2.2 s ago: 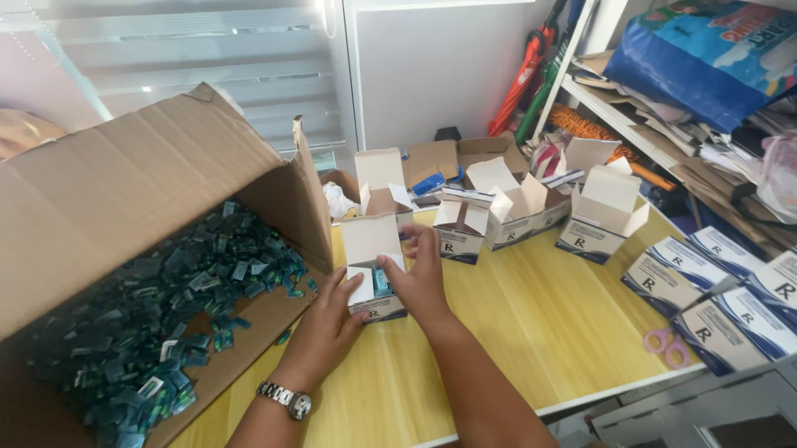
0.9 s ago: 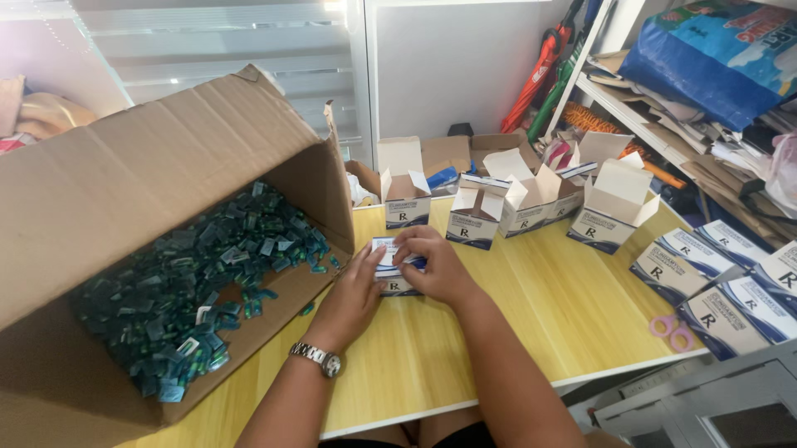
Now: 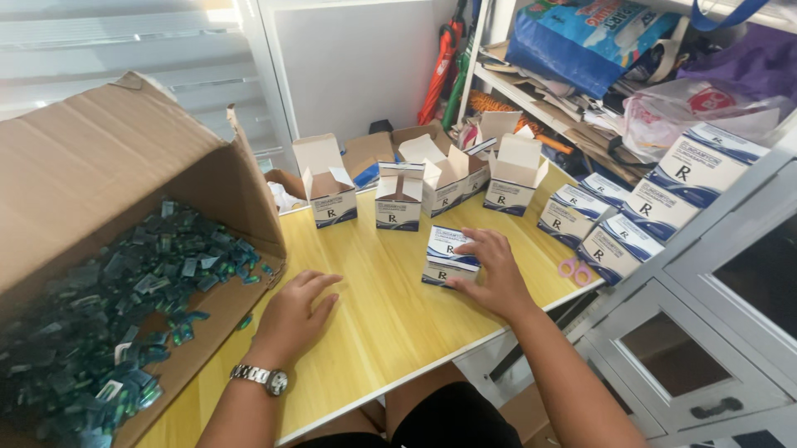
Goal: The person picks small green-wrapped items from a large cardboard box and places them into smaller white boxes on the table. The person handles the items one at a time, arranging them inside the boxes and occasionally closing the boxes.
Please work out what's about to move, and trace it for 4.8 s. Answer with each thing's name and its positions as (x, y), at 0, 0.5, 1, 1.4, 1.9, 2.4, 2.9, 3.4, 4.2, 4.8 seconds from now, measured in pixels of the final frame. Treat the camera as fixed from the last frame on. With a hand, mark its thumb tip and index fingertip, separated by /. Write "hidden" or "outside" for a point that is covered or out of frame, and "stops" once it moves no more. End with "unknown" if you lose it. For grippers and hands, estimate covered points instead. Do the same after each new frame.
white and blue Rx medicine box: (451, 258) (450, 262) (457, 259) (604, 175) (593, 202) hidden hidden hidden hidden hidden
white and blue Rx medicine box: (330, 195) (330, 195) (330, 195) (330, 195) (330, 195) (330, 195) (330, 195) (320, 194) (308, 236) (317, 236)
handful of green-wrapped capsules: hidden hidden hidden hidden (278, 327) (245, 342) (247, 326) (252, 344) stops
left hand: (334, 297)/(338, 278) (333, 302)/(337, 290) (331, 304)/(333, 293) (327, 299)/(329, 286) (237, 274)/(226, 263) (195, 296)/(132, 285) (208, 282)/(203, 268) (272, 296)/(273, 287) (282, 296)/(293, 275) (282, 283)/(283, 241)
right hand: (452, 275)/(460, 252) (456, 262)/(453, 247) (455, 271)/(457, 248) (592, 178)/(611, 158) (431, 237)/(435, 203) (257, 354)/(246, 334) (273, 318)/(276, 306) (305, 230)/(306, 203) (308, 271)/(308, 260) (316, 260)/(314, 234)

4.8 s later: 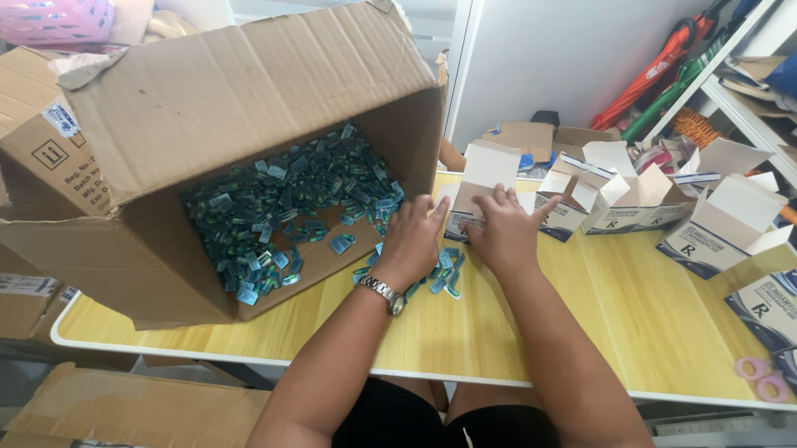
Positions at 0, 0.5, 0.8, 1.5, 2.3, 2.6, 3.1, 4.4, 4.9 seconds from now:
left hand: (430, 238)/(447, 199) (421, 232)/(436, 204) (416, 257)/(416, 233) (424, 245)/(424, 244) (435, 270)/(429, 253) (424, 265)/(422, 254) (420, 268)/(418, 256) (401, 252)/(404, 245) (397, 257)/(404, 248)
right hand: (466, 229)/(475, 204) (460, 219)/(479, 182) (445, 238)/(451, 212) (468, 215)/(469, 213) (473, 204)/(477, 195) (435, 272)/(441, 260) (455, 216)/(463, 198) (427, 268)/(425, 258) (441, 266)/(434, 264)

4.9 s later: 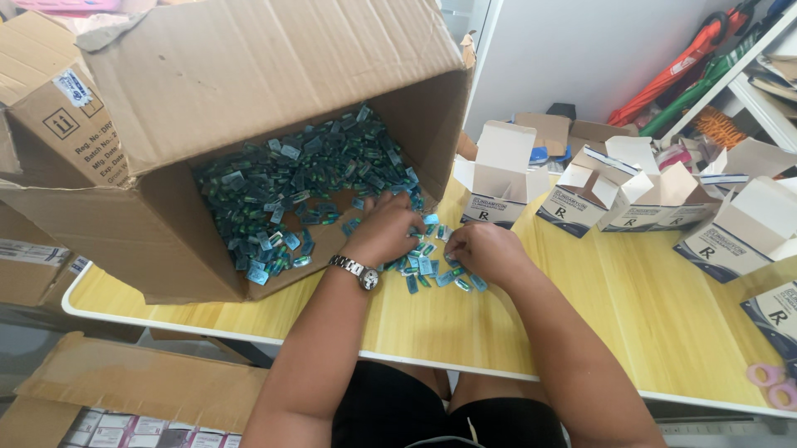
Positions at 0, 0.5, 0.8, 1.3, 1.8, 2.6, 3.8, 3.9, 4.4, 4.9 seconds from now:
handful of green-wrapped capsules: (436, 268) (436, 268) (436, 268) (436, 268) (436, 268) (436, 268) (436, 268) (436, 268) (436, 268) (464, 270)
left hand: (412, 245)/(420, 236) (446, 228)/(444, 215) (447, 216)/(434, 199) (427, 231)/(429, 225) (424, 208)/(425, 208) (449, 218)/(448, 203) (443, 227)/(439, 224) (450, 225)/(439, 222) (432, 240)/(444, 229) (454, 285)/(456, 253)
right hand: (458, 255)/(450, 254) (476, 200)/(480, 183) (460, 214)/(460, 203) (461, 222)/(452, 214) (461, 252)/(453, 243) (463, 207)/(463, 197) (467, 208)/(481, 187) (451, 221)/(459, 204) (498, 188)/(503, 179) (473, 286)/(465, 261)

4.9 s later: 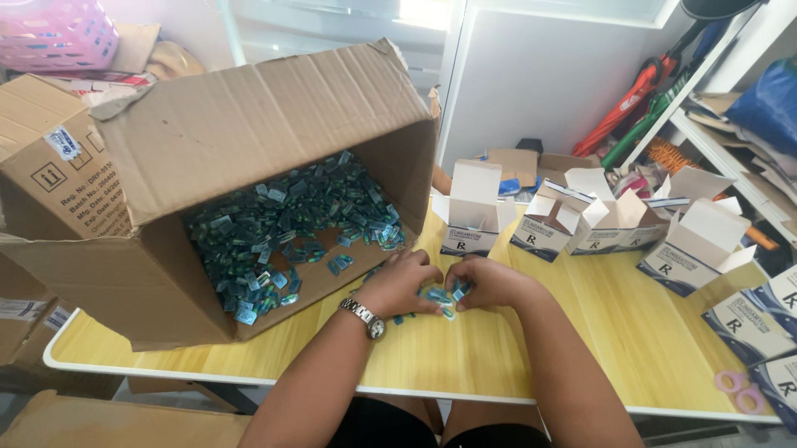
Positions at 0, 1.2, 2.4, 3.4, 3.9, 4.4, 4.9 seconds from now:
left hand: (438, 311)/(439, 281) (446, 274)/(451, 244) (450, 285)/(449, 277) (452, 275)/(451, 270) (447, 272)/(442, 254) (469, 264)/(461, 234) (454, 325)/(458, 294)
right hand: (457, 312)/(448, 288) (490, 206)/(494, 201) (469, 230)/(472, 212) (462, 280)/(466, 272) (466, 231)/(480, 223) (498, 207)/(497, 196) (518, 212)/(513, 204)

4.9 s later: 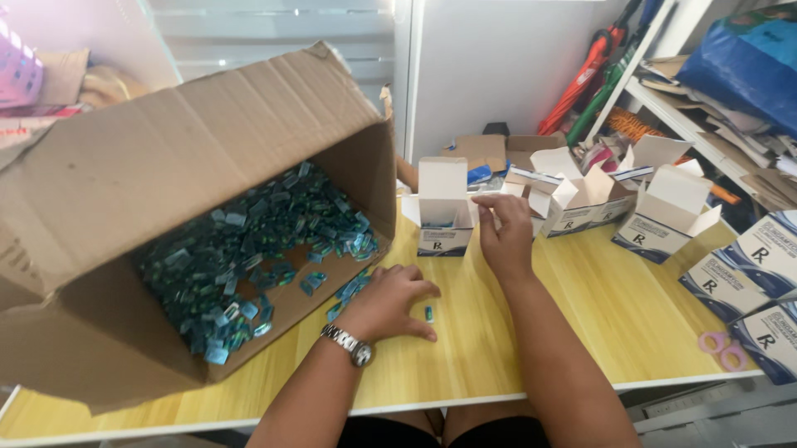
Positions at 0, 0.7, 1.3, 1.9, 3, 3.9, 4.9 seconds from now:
left hand: (430, 334)/(430, 301) (405, 283)/(395, 244) (381, 298)/(382, 289) (390, 274)/(389, 268) (347, 242)/(347, 237) (389, 273)/(373, 232) (325, 233)/(322, 226)
right hand: (481, 208)/(476, 200) (423, 228)/(428, 218) (394, 312)/(395, 293) (412, 252)/(419, 242) (381, 294)/(380, 291) (431, 205)/(426, 196) (358, 343)/(349, 307)

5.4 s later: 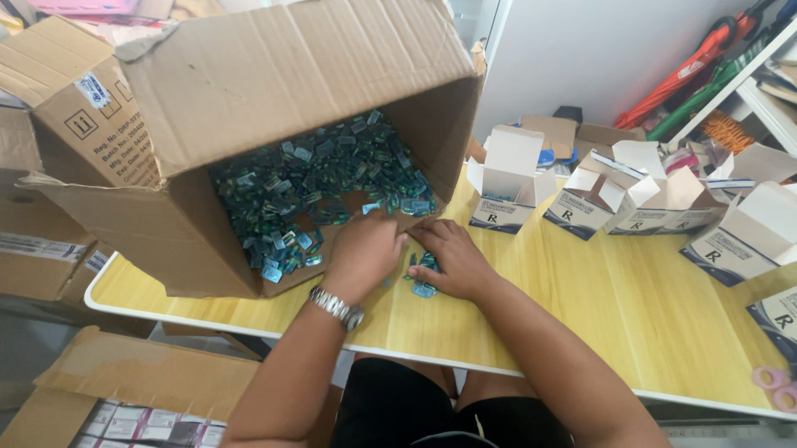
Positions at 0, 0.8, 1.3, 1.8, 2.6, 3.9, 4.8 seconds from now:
left hand: (405, 236)/(392, 231) (419, 279)/(409, 240) (424, 269)/(409, 227) (464, 265)/(455, 237) (478, 232)/(474, 221) (458, 246)/(464, 248) (458, 257)/(463, 246)
right hand: (410, 272)/(412, 230) (436, 236)/(425, 226) (424, 252)/(425, 237) (470, 251)/(462, 233) (505, 172)/(514, 147) (488, 233)/(487, 225) (500, 189)/(506, 187)

